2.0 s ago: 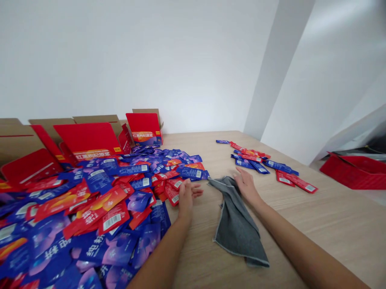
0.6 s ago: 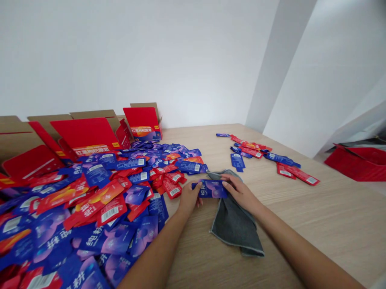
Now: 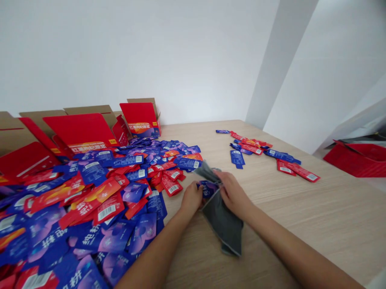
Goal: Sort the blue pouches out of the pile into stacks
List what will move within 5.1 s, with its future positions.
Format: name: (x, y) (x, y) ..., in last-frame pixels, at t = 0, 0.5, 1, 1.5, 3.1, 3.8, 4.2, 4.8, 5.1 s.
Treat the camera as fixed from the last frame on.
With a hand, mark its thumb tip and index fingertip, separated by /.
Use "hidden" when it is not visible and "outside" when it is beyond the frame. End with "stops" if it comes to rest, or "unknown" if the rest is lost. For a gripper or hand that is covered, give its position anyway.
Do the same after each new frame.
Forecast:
grey cloth: (223, 214) (223, 214) (232, 198) (226, 221) (236, 222) (236, 222) (250, 246) (230, 188) (230, 213)
blue pouch: (238, 158) (238, 158) (238, 158) (238, 158) (232, 157) (225, 159) (219, 167) (215, 170) (208, 179)
left hand: (202, 186)/(204, 189) (203, 186)/(204, 189) (198, 189)/(206, 183) (202, 191)/(212, 191) (193, 174)/(195, 177) (198, 176)/(197, 178) (199, 178)/(198, 179) (200, 188)/(201, 178) (203, 190)/(199, 183)
right hand: (223, 187)/(213, 172) (223, 190)/(212, 180) (237, 174)/(232, 165) (219, 191)/(209, 183) (242, 160)/(239, 158) (217, 171)/(217, 164) (221, 207)/(215, 184) (229, 168)/(220, 161) (229, 177)/(218, 168)

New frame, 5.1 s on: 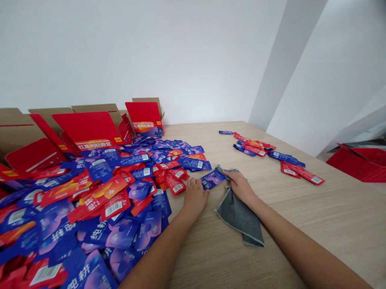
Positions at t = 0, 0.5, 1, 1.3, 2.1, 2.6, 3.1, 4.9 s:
grey cloth: (238, 213) (240, 206) (248, 219) (244, 220) (252, 214) (244, 218) (250, 221) (259, 243)
blue pouch: (212, 179) (214, 178) (213, 180) (209, 186) (207, 184) (208, 191) (133, 158) (133, 158)
left hand: (207, 190)/(203, 183) (207, 191)/(212, 184) (207, 188)/(207, 182) (207, 190)/(207, 185) (202, 178)/(202, 176) (205, 190)/(208, 188) (185, 164)/(189, 165) unknown
right hand: (233, 178)/(222, 169) (227, 182)/(218, 172) (225, 186)/(214, 177) (225, 185)/(213, 181) (223, 185)/(213, 174) (220, 188)/(209, 178) (216, 187)/(209, 182) (232, 197)/(220, 186)

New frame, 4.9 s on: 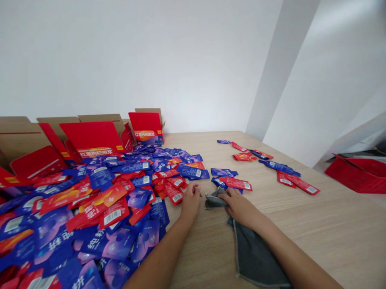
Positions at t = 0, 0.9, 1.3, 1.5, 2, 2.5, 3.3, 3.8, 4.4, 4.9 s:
grey cloth: (253, 249) (258, 226) (249, 240) (248, 230) (252, 231) (245, 241) (245, 232) (239, 215) (250, 233) (251, 238)
blue pouch: (220, 183) (214, 191) (209, 196) (214, 195) (213, 193) (199, 180) (177, 160) (161, 169) hidden hidden
blue pouch: hidden (222, 172) (222, 172) (222, 172) (222, 172) (222, 172) (222, 172) (218, 168) (217, 177) (210, 186)
right hand: (230, 206)/(219, 195) (242, 193)/(226, 184) (224, 200)/(213, 191) (227, 196)/(218, 187) (234, 192)/(224, 184) (220, 201)/(207, 190) (231, 194)/(219, 185) (225, 183)/(218, 173) (228, 193)/(220, 177) (227, 196)/(218, 181)

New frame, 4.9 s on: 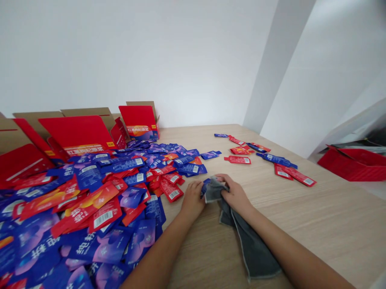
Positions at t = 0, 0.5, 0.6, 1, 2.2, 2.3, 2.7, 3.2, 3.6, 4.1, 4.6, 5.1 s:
grey cloth: (251, 239) (244, 231) (246, 240) (245, 227) (243, 242) (241, 233) (239, 235) (235, 225) (235, 225) (251, 243) stops
blue pouch: (207, 185) (208, 192) (206, 194) (209, 185) hidden hidden (186, 173) stops
blue pouch: (210, 155) (210, 155) (210, 155) (210, 155) (210, 155) (210, 155) (210, 155) (211, 155) (216, 167) (214, 182) (216, 184) (211, 191)
left hand: (205, 194)/(205, 183) (208, 198)/(205, 190) (207, 198)/(206, 193) (202, 194)/(205, 184) unknown
right hand: (224, 191)/(215, 176) (216, 193)/(207, 184) (216, 194)/(205, 186) (228, 185)/(216, 176) (210, 202)/(200, 190) (214, 195)/(206, 185) (212, 178)/(209, 170) (207, 162)/(204, 155) (212, 176)/(210, 171) (221, 214)/(213, 199) (223, 198)/(213, 194) (223, 197)/(210, 189)

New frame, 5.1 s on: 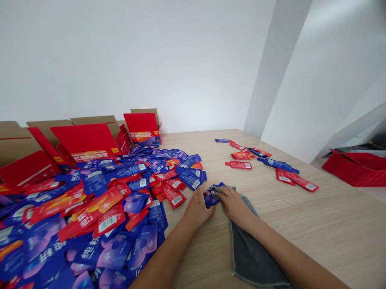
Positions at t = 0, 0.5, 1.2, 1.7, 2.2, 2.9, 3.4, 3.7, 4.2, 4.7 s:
grey cloth: (249, 249) (246, 239) (243, 245) (246, 244) (244, 234) (245, 200) (242, 192) (245, 194) (244, 234) (242, 235)
blue pouch: (212, 196) (215, 196) (205, 199) (206, 195) (134, 171) stops
red pouch: (239, 165) (239, 165) (239, 165) (239, 165) (239, 165) (239, 164) (242, 161) (243, 163) (214, 188) (208, 203)
left hand: (211, 207)/(206, 187) (212, 209)/(213, 196) (200, 194)/(204, 196) (204, 192)/(203, 195) (190, 181)/(194, 182) (197, 185)/(200, 188) (202, 188)/(205, 193) (208, 197)/(209, 191) (201, 201)/(206, 188) (211, 208)/(211, 193)
right hand: (224, 203)/(211, 194) (230, 193)/(221, 184) (219, 203)/(208, 192) (225, 197)/(214, 189) (228, 190)/(221, 179) (228, 172)/(232, 168) (230, 164)/(236, 160) (230, 168)/(233, 163) (218, 203)/(209, 194) (214, 197)/(209, 186)

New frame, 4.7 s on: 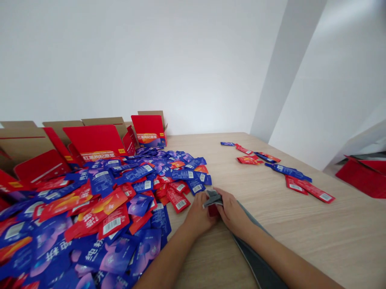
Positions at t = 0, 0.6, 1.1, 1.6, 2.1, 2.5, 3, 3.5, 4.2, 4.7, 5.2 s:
grey cloth: (252, 249) (258, 249) (259, 250) (259, 258) (258, 258) (260, 254) (262, 244) (257, 254) (261, 259) (260, 245) (252, 202)
red pouch: (213, 209) (218, 203) (215, 202) (230, 197) (230, 196) (222, 209) (225, 204) (225, 198) (218, 204) (190, 166) (154, 164)
left hand: (216, 214)/(216, 199) (210, 207)/(210, 199) (206, 206)/(209, 200) (214, 210)/(215, 213) (216, 213)/(217, 215) (217, 212)/(217, 217) (217, 209)/(218, 214) (217, 209)/(220, 212) (219, 210)/(219, 213) (192, 180)/(189, 185) (214, 194)/(213, 194)
right hand: (220, 203)/(215, 191) (225, 197)/(219, 190) (224, 195)/(221, 191) (222, 203)/(218, 204) (223, 202)/(218, 202) (224, 200)/(220, 199) (236, 190)/(235, 191) (222, 198)/(218, 200) (226, 198)/(222, 197) (231, 191)/(230, 194) (241, 169)/(244, 162)

